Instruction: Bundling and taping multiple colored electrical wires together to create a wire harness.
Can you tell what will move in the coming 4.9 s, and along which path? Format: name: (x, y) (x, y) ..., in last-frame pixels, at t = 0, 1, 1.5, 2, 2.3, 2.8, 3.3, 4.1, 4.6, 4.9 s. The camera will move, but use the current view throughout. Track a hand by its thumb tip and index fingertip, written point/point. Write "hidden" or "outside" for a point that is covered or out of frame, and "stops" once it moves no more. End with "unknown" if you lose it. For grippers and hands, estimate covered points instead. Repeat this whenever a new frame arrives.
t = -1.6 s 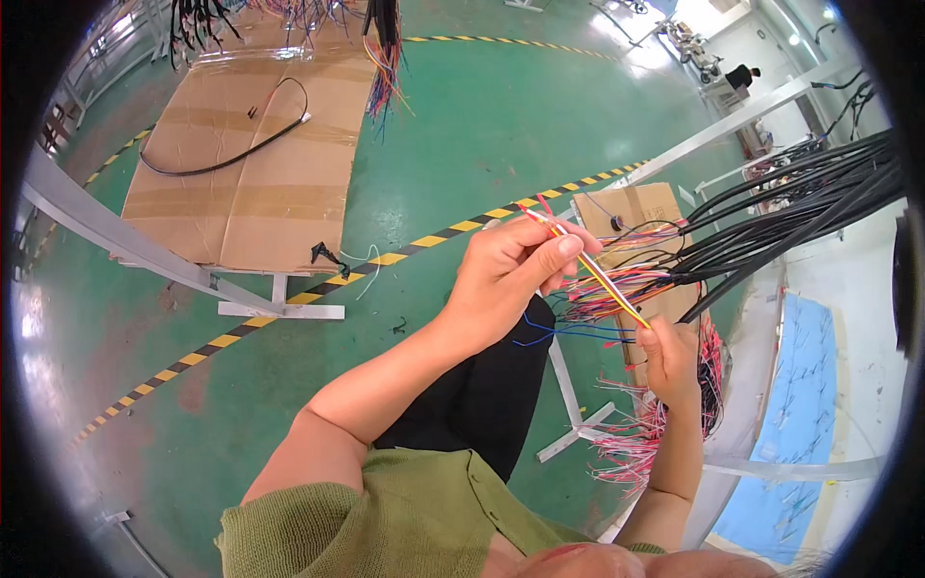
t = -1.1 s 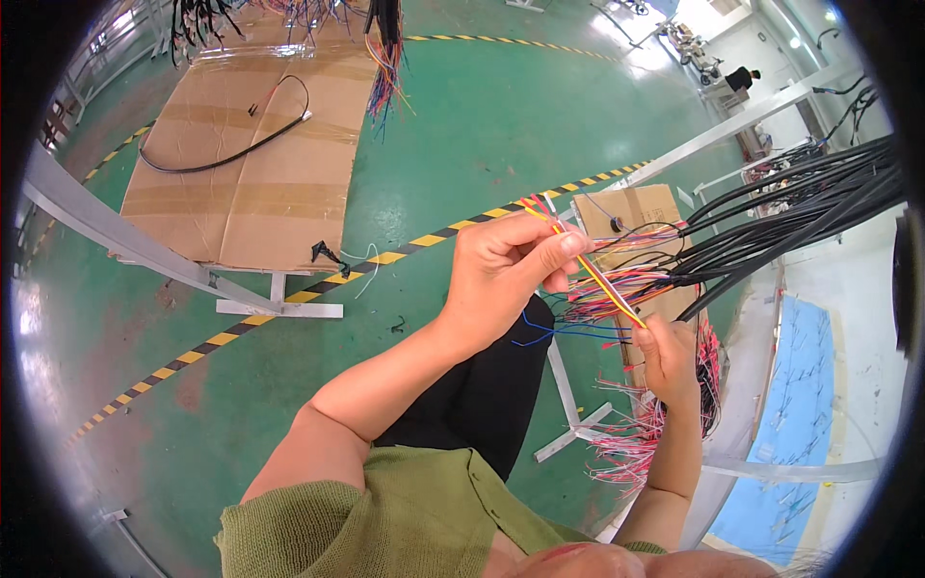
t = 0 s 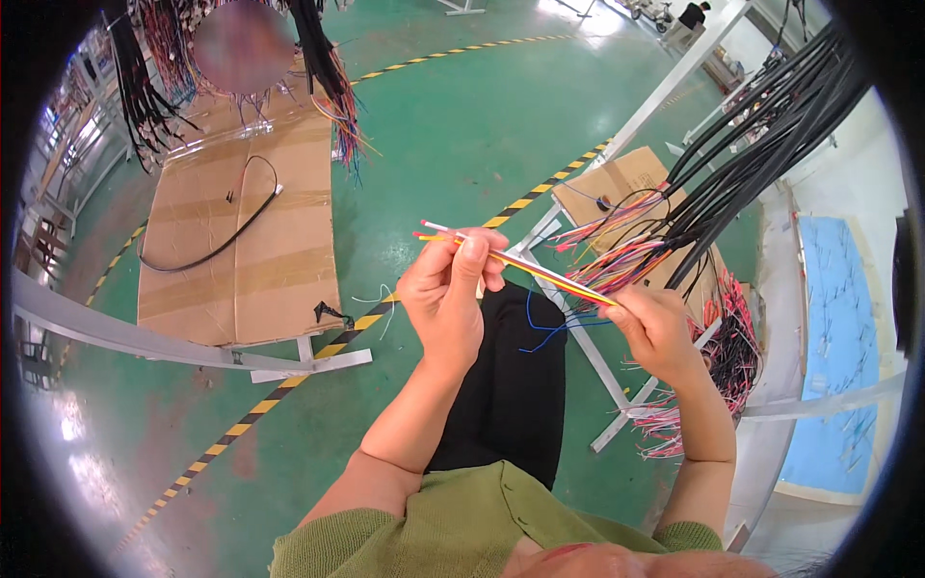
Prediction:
black-sleeved cable with colored wires: (616, 305) (598, 289) (596, 312) (598, 307) (598, 306) (581, 301) (592, 272) (628, 263) (622, 251) (656, 244)
left hand: (468, 237)/(490, 242) (528, 255)/(538, 265) (536, 285)/(548, 283) (540, 286)/(549, 283) (538, 287)/(551, 280) (512, 255)/(531, 267) (320, 208)/(353, 214) (357, 178)/(381, 183) (421, 173)/(439, 174) (358, 171)/(363, 157)
right hand: (606, 308)/(616, 309) (565, 287)/(557, 287) (568, 297)/(571, 296) (569, 297)/(580, 294) (567, 295)/(580, 289) (547, 290)/(553, 283) (586, 278)/(598, 274) (636, 273)/(641, 263) (637, 261)/(642, 254) (667, 255)/(667, 249)

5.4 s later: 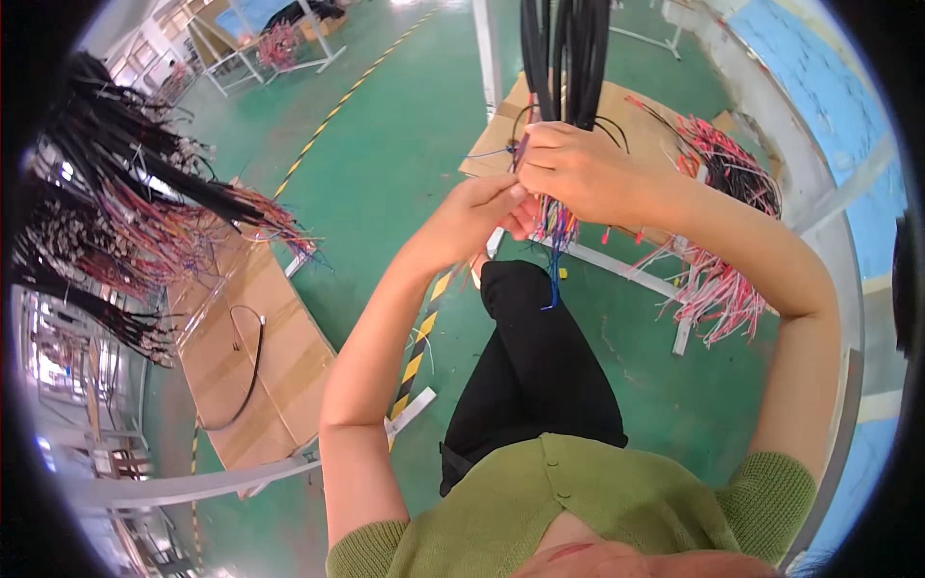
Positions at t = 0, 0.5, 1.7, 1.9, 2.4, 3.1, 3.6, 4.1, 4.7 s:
black-sleeved cable with colored wires: (526, 162) (556, 172) (527, 189) (525, 204) (496, 208) (515, 210) (536, 223) (541, 218) (477, 152)
black tape roll: hidden hidden hidden (455, 220) (466, 218) (514, 248) (487, 220) (529, 236) (632, 259)
left hand: (524, 191)/(534, 208) (528, 196)/(529, 216) (496, 217)/(496, 228) (491, 235)/(490, 248) (459, 231)/(471, 266) (479, 237)/(477, 239) (505, 241)/(509, 273) (509, 245)/(503, 241) (465, 171)/(465, 181)
right hand: (548, 186)/(540, 182) (581, 171)/(569, 147) (483, 271)/(475, 266) (470, 223)/(458, 206) (490, 227)/(462, 191) (522, 263)/(501, 223) (502, 256)/(471, 203) (527, 234)/(516, 222) (645, 238)/(625, 262)

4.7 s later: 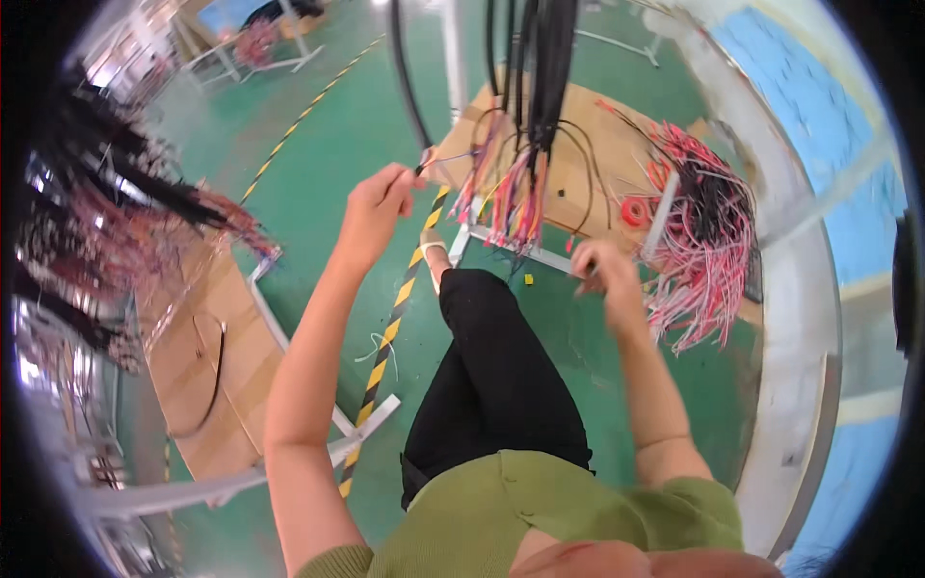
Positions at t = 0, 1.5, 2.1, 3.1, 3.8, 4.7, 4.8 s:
black-sleeved cable with colored wires: (425, 159) (519, 162) (513, 187) (492, 197) (514, 164) (496, 197) (498, 199)
black tape roll: (590, 270) (693, 232) stops
steel ruler: (661, 214) (553, 276) (529, 296) (600, 252) (681, 209) (661, 203) (661, 203)
left hand: (412, 179)/(412, 189) (492, 221)/(512, 227) (477, 316)/(489, 316) (468, 353)/(487, 354) (447, 338)/(460, 341) (441, 281)/(439, 255) (469, 258)/(467, 247)
right hand: (603, 249)/(583, 273) (542, 307)/(534, 297) (509, 320)/(504, 311) (585, 263)/(586, 245) (676, 196)/(679, 191) (475, 217)/(468, 218) (476, 219)/(470, 221)

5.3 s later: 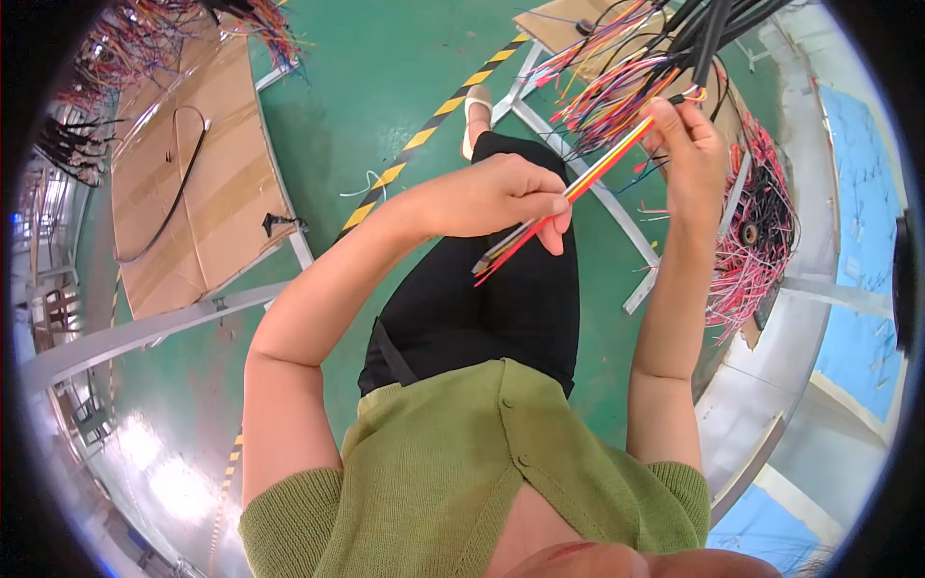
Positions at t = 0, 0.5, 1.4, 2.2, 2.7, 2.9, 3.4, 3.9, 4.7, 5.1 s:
black-sleeved cable with colored wires: (685, 97) (683, 90) (698, 139) (747, 10) outside outside outside outside outside outside
left hand: (565, 202)/(554, 230) (545, 244)/(537, 267) (668, 162)/(674, 137) (685, 47)/(688, 22) outside outside outside outside outside outside
right hand: (652, 100)/(643, 105) (666, 92)/(654, 100) (669, 153)/(649, 146) (759, 41)/(757, 26) outside outside outside outside outside outside

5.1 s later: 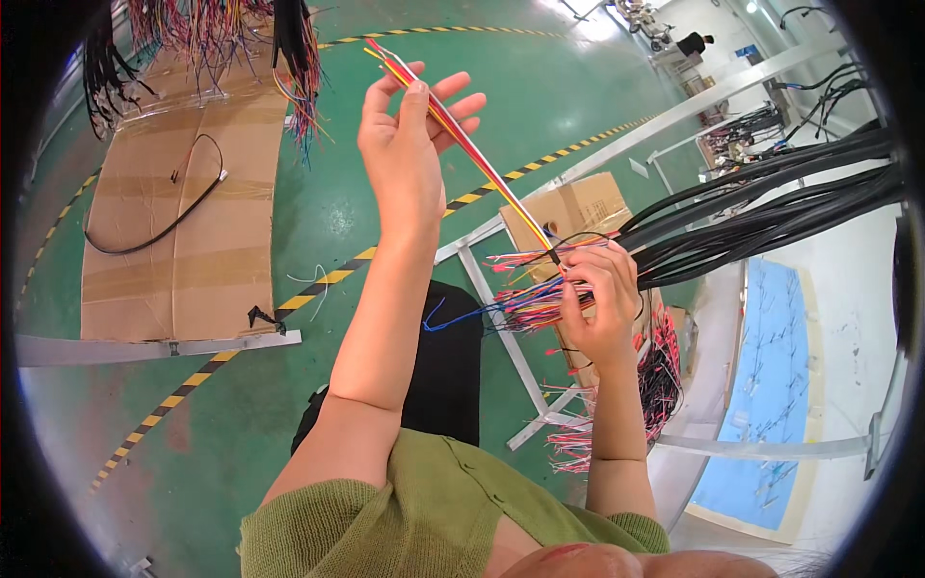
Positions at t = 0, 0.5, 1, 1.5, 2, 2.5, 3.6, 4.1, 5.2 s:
black-sleeved cable with colored wires: (555, 259) (549, 259) (552, 268) (559, 266) (559, 264) (570, 254) (584, 282) (607, 288) (607, 344)
left hand: (414, 82)/(420, 71) (410, 92)/(417, 81) (423, 92)/(429, 82) (432, 98)/(439, 90) (423, 109)/(426, 107) (418, 116)/(422, 112) (453, 128)/(454, 128) (485, 134)/(482, 142) (490, 198)/(455, 243)
right hand: (569, 282)/(577, 275) (569, 277)/(572, 273) (572, 281)/(570, 267) (573, 283)/(580, 277) (564, 281)/(574, 279) (572, 269)/(573, 252) (582, 281)/(587, 278) (601, 287)/(605, 288) (606, 343)/(612, 340)

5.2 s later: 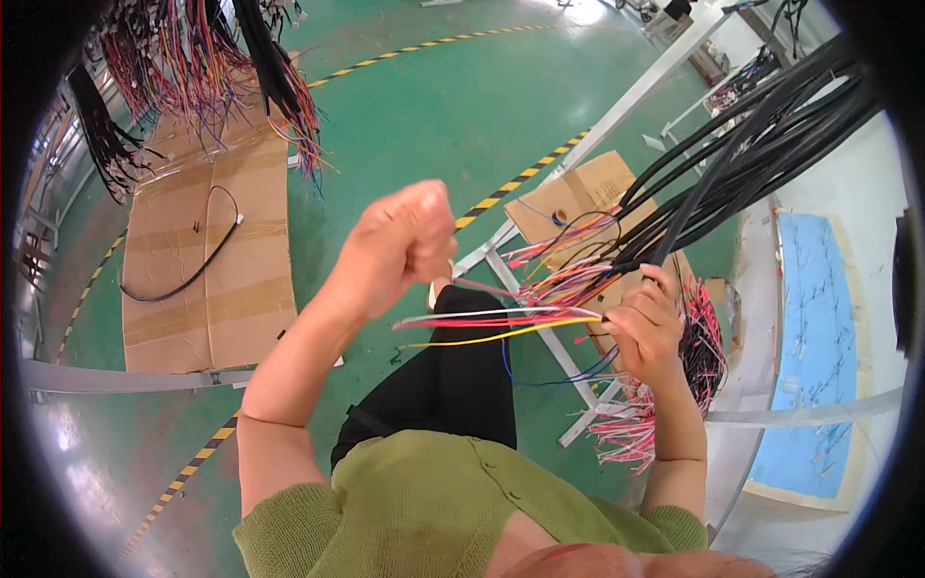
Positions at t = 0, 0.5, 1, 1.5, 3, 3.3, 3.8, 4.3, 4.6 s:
black-sleeved cable with colored wires: (607, 318) (597, 265) (589, 294) (595, 293) (627, 280) (605, 279) (604, 320) (594, 365) (586, 346)
left hand: (432, 192)/(417, 239) (557, 295)/(566, 287) (431, 171)/(471, 191) (436, 169)/(465, 191) (440, 237)/(433, 235) (422, 250)/(420, 256) (498, 288)/(477, 291) (406, 291)/(390, 304) (386, 250)/(389, 270)
right hand: (606, 317)/(612, 312) (600, 268)/(603, 267) (605, 290)/(608, 290) (611, 290)/(614, 290) (631, 282)/(633, 282) (609, 282)/(615, 276) (603, 324)/(611, 313) (594, 359)/(609, 354) (587, 350)/(600, 342)

